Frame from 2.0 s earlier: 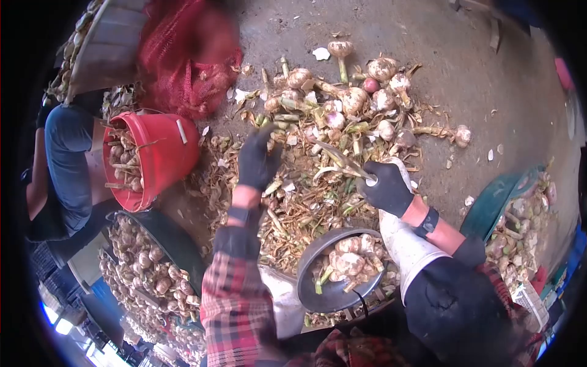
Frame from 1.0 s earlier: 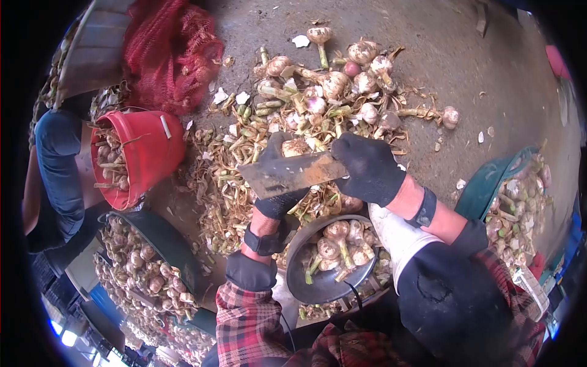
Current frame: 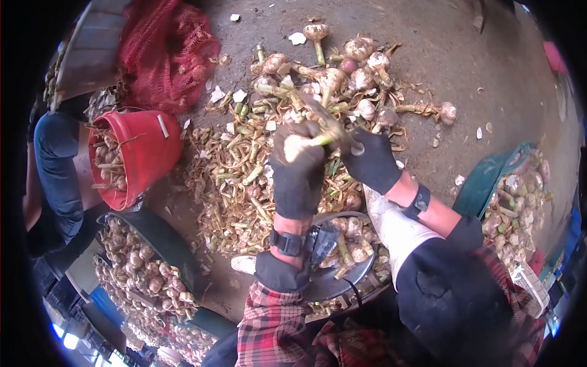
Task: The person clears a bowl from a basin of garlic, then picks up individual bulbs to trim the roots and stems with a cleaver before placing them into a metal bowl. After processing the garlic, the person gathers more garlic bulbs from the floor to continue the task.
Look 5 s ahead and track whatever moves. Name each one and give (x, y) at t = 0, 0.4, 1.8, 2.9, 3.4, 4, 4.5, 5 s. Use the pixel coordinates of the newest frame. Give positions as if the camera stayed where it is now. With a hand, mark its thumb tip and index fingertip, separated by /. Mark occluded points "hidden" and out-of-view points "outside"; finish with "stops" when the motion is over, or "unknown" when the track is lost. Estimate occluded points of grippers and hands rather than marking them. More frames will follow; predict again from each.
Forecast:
metal cleaver: (323, 116) (358, 117) (326, 169) (311, 188) (348, 106) (341, 116) (336, 123) (305, 112)
garlic bulb with stem: (296, 147) (335, 230) stops
large garlic bulb with stem: (331, 80) (331, 80) (313, 146) (303, 162) (250, 146) (325, 218) (362, 266) hidden
garlic bulb with green stem: (274, 63) (274, 63) (274, 63) (274, 63) (274, 63) (274, 63) (287, 52) (303, 78)
left hand: (320, 152)/(309, 134) (329, 164)/(331, 130) (336, 176)/(327, 150) (331, 191)/(311, 152) (262, 154)/(256, 132) (299, 243)/(336, 189) (302, 56)/(271, 50) (314, 126)/(305, 92)
right hand: (346, 147)/(350, 146) (366, 147)/(371, 147) (352, 164)/(360, 143) (350, 175)/(347, 155) (354, 141)/(360, 140) (340, 161)/(344, 160) (349, 147)/(356, 145) (355, 123)/(362, 105)

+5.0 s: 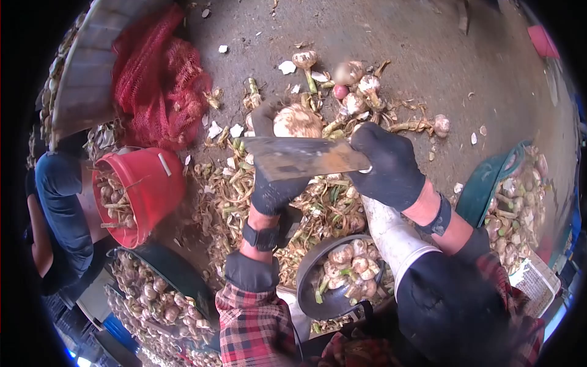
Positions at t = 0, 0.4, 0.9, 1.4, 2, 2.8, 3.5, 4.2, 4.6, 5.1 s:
metal cleaver: (303, 157) (301, 192) (356, 140) (345, 135) (323, 176) (330, 159) (347, 147) (333, 184) (330, 176) (303, 184)
garlic bulb with green stem: (298, 124) (302, 158) (296, 184) (286, 172) (310, 225) (318, 270) stops
garlic bulb with stem: (303, 132) (303, 132) (303, 132) (303, 132) (303, 132) (293, 146) (306, 196) (341, 274) hidden hidden
garlic bulb with stem: (256, 123) (256, 123) (256, 123) (256, 123) (256, 123) (256, 123) (256, 123) (256, 123) (261, 121) (279, 163)
left hand: (312, 165)/(300, 133) (322, 183)/(294, 144) (321, 196)/(296, 162) (286, 177)/(296, 164) (325, 248)/(334, 220) (310, 152)/(282, 120) (331, 210)/(310, 178) (332, 299)/(356, 255) (255, 131)/(259, 114) (305, 173)/(277, 145)
right hand: (351, 162)/(356, 146) (353, 188)/(352, 166) (373, 157)/(376, 152) (346, 165)/(353, 167) (347, 191)/(352, 186) (349, 173)/(359, 168) (367, 165)/(373, 160) (352, 195)/(355, 190) (351, 192)/(356, 187) (338, 191)/(343, 180)

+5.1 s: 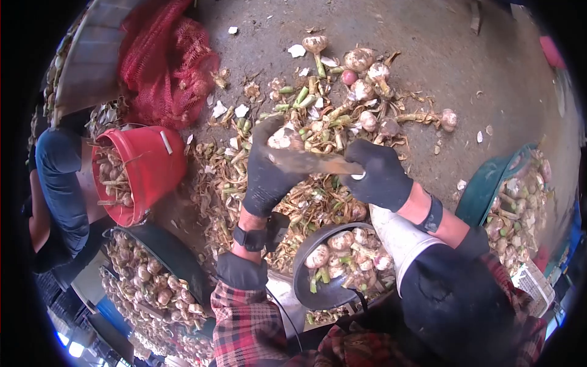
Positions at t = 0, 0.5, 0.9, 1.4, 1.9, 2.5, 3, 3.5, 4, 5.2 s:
metal cleaver: (307, 163) (318, 183) (365, 121) (338, 168) (341, 146) (349, 138) (389, 114) (405, 109) (392, 116) (389, 116)
garlic bulb with stem: (284, 140) (317, 161) (269, 157) (331, 251) hidden hidden hidden hidden hidden hidden
small garlic bulb: (291, 130) (291, 130) (291, 130) (291, 130) (292, 133) (254, 155) hidden hidden hidden hidden
small red bulb: (349, 77) (349, 77) (349, 77) (349, 77) (349, 77) (349, 77) (349, 77) (338, 75) (297, 83) hidden
left hand: (310, 152)/(282, 123) (335, 182)/(318, 154) (305, 165)/(280, 144) (320, 284)/(357, 232) (297, 136)/(284, 123) (226, 160)/(257, 147) (343, 87)/(332, 88) (349, 79)/(331, 73) (304, 96)/(296, 75) (276, 89)/(274, 82)
right hand: (343, 172)/(349, 161) (353, 177)/(354, 159) (373, 148)/(378, 150) (354, 179)/(357, 173) (357, 168)/(362, 165) (355, 166)/(361, 168) (382, 147)/(385, 146) (400, 140)/(402, 135) (384, 148)/(387, 147) (379, 152)/(383, 151)

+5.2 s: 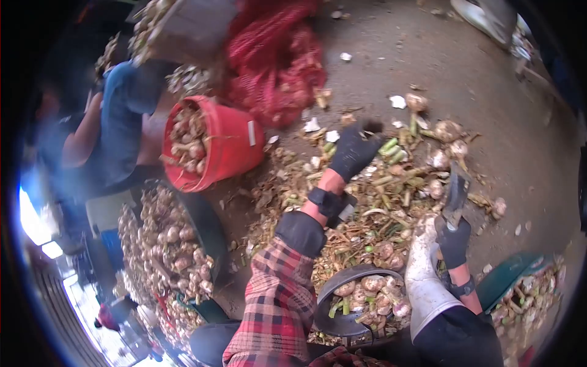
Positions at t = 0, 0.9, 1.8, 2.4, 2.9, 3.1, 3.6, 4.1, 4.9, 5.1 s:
metal cleaver: (456, 193) (445, 180) (416, 202) (435, 199) (479, 156) (469, 177) (402, 226) (406, 226) (443, 192) (451, 172)
garlic bulb with green stem: (415, 102) (419, 138) (414, 238) (422, 228) (379, 331) hidden hidden hidden hidden hidden
garlic bulb with dry stem: (458, 149) (458, 149) (458, 149) (458, 149) (457, 156) (433, 174) (403, 203) (404, 227) (395, 289) (397, 313)
left hand: (380, 137)/(379, 129) (430, 153)/(412, 120) (414, 247)/(422, 217) (416, 234)/(423, 218) (392, 306)/(400, 282) (420, 232)/(411, 214) (419, 225)/(405, 191) (418, 256)/(420, 223) (394, 309)/(409, 280) (400, 296)/(403, 268)
right hand: (438, 220)/(440, 220) (453, 205)/(461, 202) (432, 223)/(441, 216) (434, 222)/(438, 224) (459, 178)/(459, 180) (446, 206)/(447, 202) (425, 242)/(438, 232) (429, 229)/(436, 220) (444, 215)/(452, 217) (449, 202)/(460, 199)

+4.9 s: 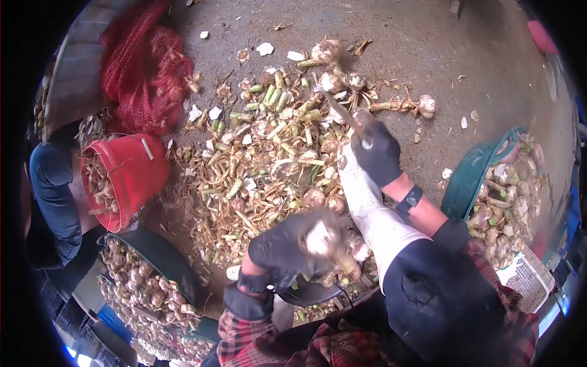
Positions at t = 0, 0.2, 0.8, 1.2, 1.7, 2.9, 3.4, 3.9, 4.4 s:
metal cleaver: (341, 112) (346, 89) (296, 148) (294, 186) (331, 118) (298, 153) (289, 181) (315, 148) (325, 137)
garlic bulb with dry stem: (321, 239) (342, 263) hidden hidden hidden hidden hidden hidden hidden
brownish garlic bulb: (362, 118) (360, 117) (297, 155) (296, 156) (254, 154) hidden hidden hidden hidden
garlic bulb with dry stem: (337, 114) (337, 114) (337, 114) (337, 114) hidden (302, 162) (298, 155) (315, 191) (286, 165)
left hand: (329, 262)/(334, 222) (334, 244)/(327, 211) (325, 163)/(312, 141) (304, 182)/(306, 157) (280, 158)/(264, 137) (324, 168)/(304, 141) (318, 172)/(288, 145) (333, 201)/(318, 167) (306, 169)/(285, 153)
right hand: (354, 135)/(365, 133) (359, 121)/(371, 112) (329, 173)/(331, 146) (334, 181)/(332, 157) (345, 151)/(351, 149) (322, 174)/(325, 150) (331, 178)/(334, 159) (343, 161)/(346, 148) (345, 155)/(349, 149)

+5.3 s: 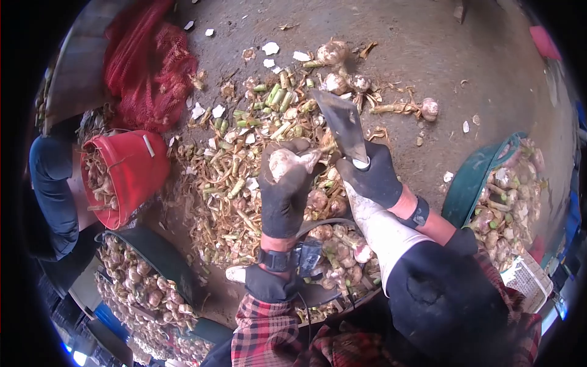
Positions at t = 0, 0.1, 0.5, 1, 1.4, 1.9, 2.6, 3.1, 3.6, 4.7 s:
metal cleaver: (342, 125) (342, 119) (329, 127) (331, 150) (353, 58) (316, 132) (311, 185) (332, 123) (329, 145) (350, 150)
garlic bulb with dry stem: (285, 164) (293, 170) (310, 188) hidden hidden hidden hidden hidden hidden hidden
garlic bulb with stem: (360, 83) (360, 83) (360, 83) (360, 83) (365, 83) (310, 150) (306, 163) (262, 158) (290, 166) (306, 177)
left hand: (292, 167)/(291, 144) (299, 169)/(299, 151) (324, 181)/(315, 169) (304, 166)/(306, 159) (346, 255)/(347, 227) (329, 155)/(313, 139) (324, 189)/(318, 170) (290, 160)/(264, 143) (305, 156)/(301, 154) (304, 175)/(297, 166)
right hand: (341, 161)/(345, 158) (339, 163)/(340, 157) (336, 163)/(341, 160) (350, 167)/(356, 168) (363, 88)/(373, 80) (337, 164)/(344, 145) (341, 177)/(339, 160) (350, 154)/(353, 149) (347, 159)/(350, 159) (363, 167)/(369, 168)

